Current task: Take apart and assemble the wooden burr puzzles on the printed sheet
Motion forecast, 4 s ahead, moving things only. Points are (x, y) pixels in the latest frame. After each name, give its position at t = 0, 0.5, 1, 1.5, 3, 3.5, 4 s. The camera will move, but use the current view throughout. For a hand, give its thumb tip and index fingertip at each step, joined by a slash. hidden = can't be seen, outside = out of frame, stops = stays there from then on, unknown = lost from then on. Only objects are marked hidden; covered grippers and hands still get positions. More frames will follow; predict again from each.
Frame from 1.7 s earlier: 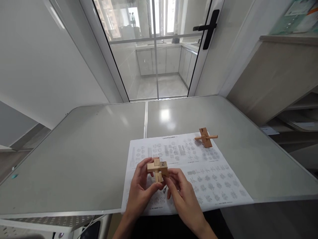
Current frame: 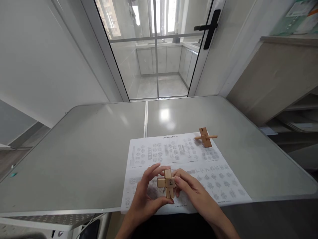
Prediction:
chunky light wooden burr puzzle: (167, 183) (200, 145) stops
left hand: (172, 200)/(160, 165) (158, 173)/(154, 158) (165, 175)/(166, 170) (167, 176)/(167, 172) stops
right hand: (173, 176)/(173, 190) (194, 157)/(188, 156) (175, 173)/(170, 176) (175, 175)/(169, 176) stops

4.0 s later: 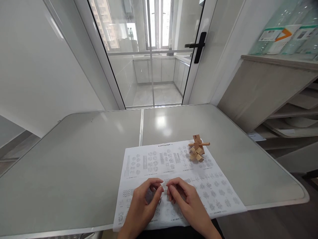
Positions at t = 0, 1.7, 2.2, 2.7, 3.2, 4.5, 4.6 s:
flat-slat brown wooden cross puzzle: (198, 143) hidden (155, 137) (141, 151) (144, 155) (150, 153) (150, 153)
left hand: (162, 188)/(163, 184) (161, 188)/(164, 185) (158, 153)/(151, 132) (152, 165)/(148, 141) (155, 165)/(152, 146) (147, 148)/(152, 144) (148, 148)/(152, 142)

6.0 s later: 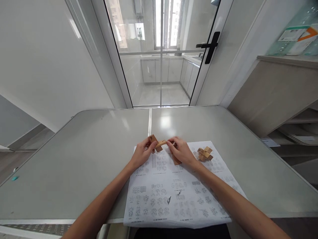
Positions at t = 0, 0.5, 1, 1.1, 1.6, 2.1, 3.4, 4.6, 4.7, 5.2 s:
flat-slat brown wooden cross puzzle: (157, 144) (156, 148) (153, 149) (154, 149) (156, 151) (157, 151) (166, 158) (163, 158) (163, 158) (162, 154)
left hand: (157, 142)/(157, 145) (156, 141)/(158, 148) (153, 137)/(154, 146) (152, 136)/(153, 146) (156, 138)/(155, 149) (156, 138)/(155, 150) (162, 150)/(160, 149) (154, 147)/(159, 144) (153, 149)/(158, 142) (156, 149)/(160, 141)
right hand: (168, 142)/(167, 144) (165, 148)/(162, 149) (165, 149)/(163, 152) (165, 149)/(163, 153) (159, 158)/(158, 154) (159, 157)/(160, 157) (166, 145)/(171, 151) (163, 168)/(161, 151) (165, 175)/(160, 149) (162, 163)/(160, 147)

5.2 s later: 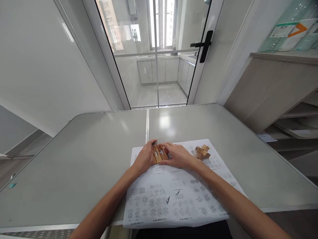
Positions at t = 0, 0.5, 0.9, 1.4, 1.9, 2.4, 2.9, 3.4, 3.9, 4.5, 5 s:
chunky light wooden burr puzzle: (202, 152) (202, 152) (202, 152) (202, 152) (202, 152) (202, 152) (202, 152) (206, 154) (194, 150) (164, 143) (162, 153)
flat-slat brown wooden cross puzzle: (160, 154) (159, 154) (157, 154) (150, 150) (150, 153) (136, 153) stops
left hand: (154, 150)/(157, 141) (153, 146)/(158, 142) (154, 146)/(158, 143) (155, 152)/(156, 144) (151, 155)/(158, 146) (153, 154)/(158, 148) (153, 154)/(159, 149) stops
right hand: (160, 163)/(158, 147) (160, 164)/(158, 147) (161, 163)/(156, 151) (164, 150)/(160, 147) (175, 138)/(172, 138) (183, 138)/(183, 139) (175, 140)/(176, 143) (200, 148)/(201, 143) (196, 155)/(196, 150) (173, 145)/(176, 141) (172, 149)/(173, 150)

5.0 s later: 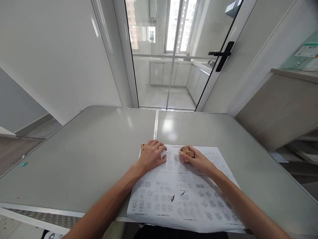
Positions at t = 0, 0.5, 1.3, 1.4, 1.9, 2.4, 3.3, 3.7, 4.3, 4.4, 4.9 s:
chunky light wooden burr puzzle: (187, 153) (178, 146) (180, 143) (181, 143) (184, 146) (183, 149) (181, 148) (185, 150) (192, 154) (192, 152) (183, 149)
left hand: (164, 154)/(167, 152) (167, 150)/(166, 144) (167, 146)/(164, 146) (166, 145)/(163, 146) (170, 152)/(167, 140) (171, 159)/(170, 143) (172, 156)/(167, 141) (173, 159)/(171, 144) (171, 164)/(176, 147) (172, 163)/(176, 145) (173, 159)/(171, 142)
right hand: (181, 152)/(181, 153) (170, 152)/(172, 137) (170, 152)/(173, 146) (170, 152)/(171, 144) (172, 150)/(172, 153) (171, 155)/(174, 162) (171, 154)/(172, 158) (172, 157)/(173, 165) (176, 161)/(171, 172) (174, 159)/(170, 167) (172, 154)/(171, 159)

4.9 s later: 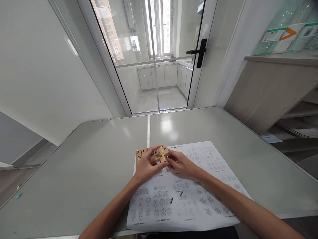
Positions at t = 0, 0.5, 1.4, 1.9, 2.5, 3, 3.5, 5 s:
chunky light wooden burr puzzle: (161, 155) (160, 154) (171, 139) (163, 150) (161, 155) (160, 155) (161, 157) (164, 154)
left hand: (167, 162)/(163, 146) (167, 162)/(162, 146) (164, 159)/(160, 148) (161, 153)/(156, 141) (161, 153)/(159, 152) (160, 151)/(159, 154) (160, 150)/(160, 155) (163, 156)/(162, 147)
right hand: (165, 158)/(166, 163) (166, 157)/(169, 163) (172, 143)/(169, 146) (166, 152)/(167, 157) (165, 156)/(164, 156) (165, 156)/(164, 157) (165, 160)/(161, 157) (169, 150)/(169, 153)

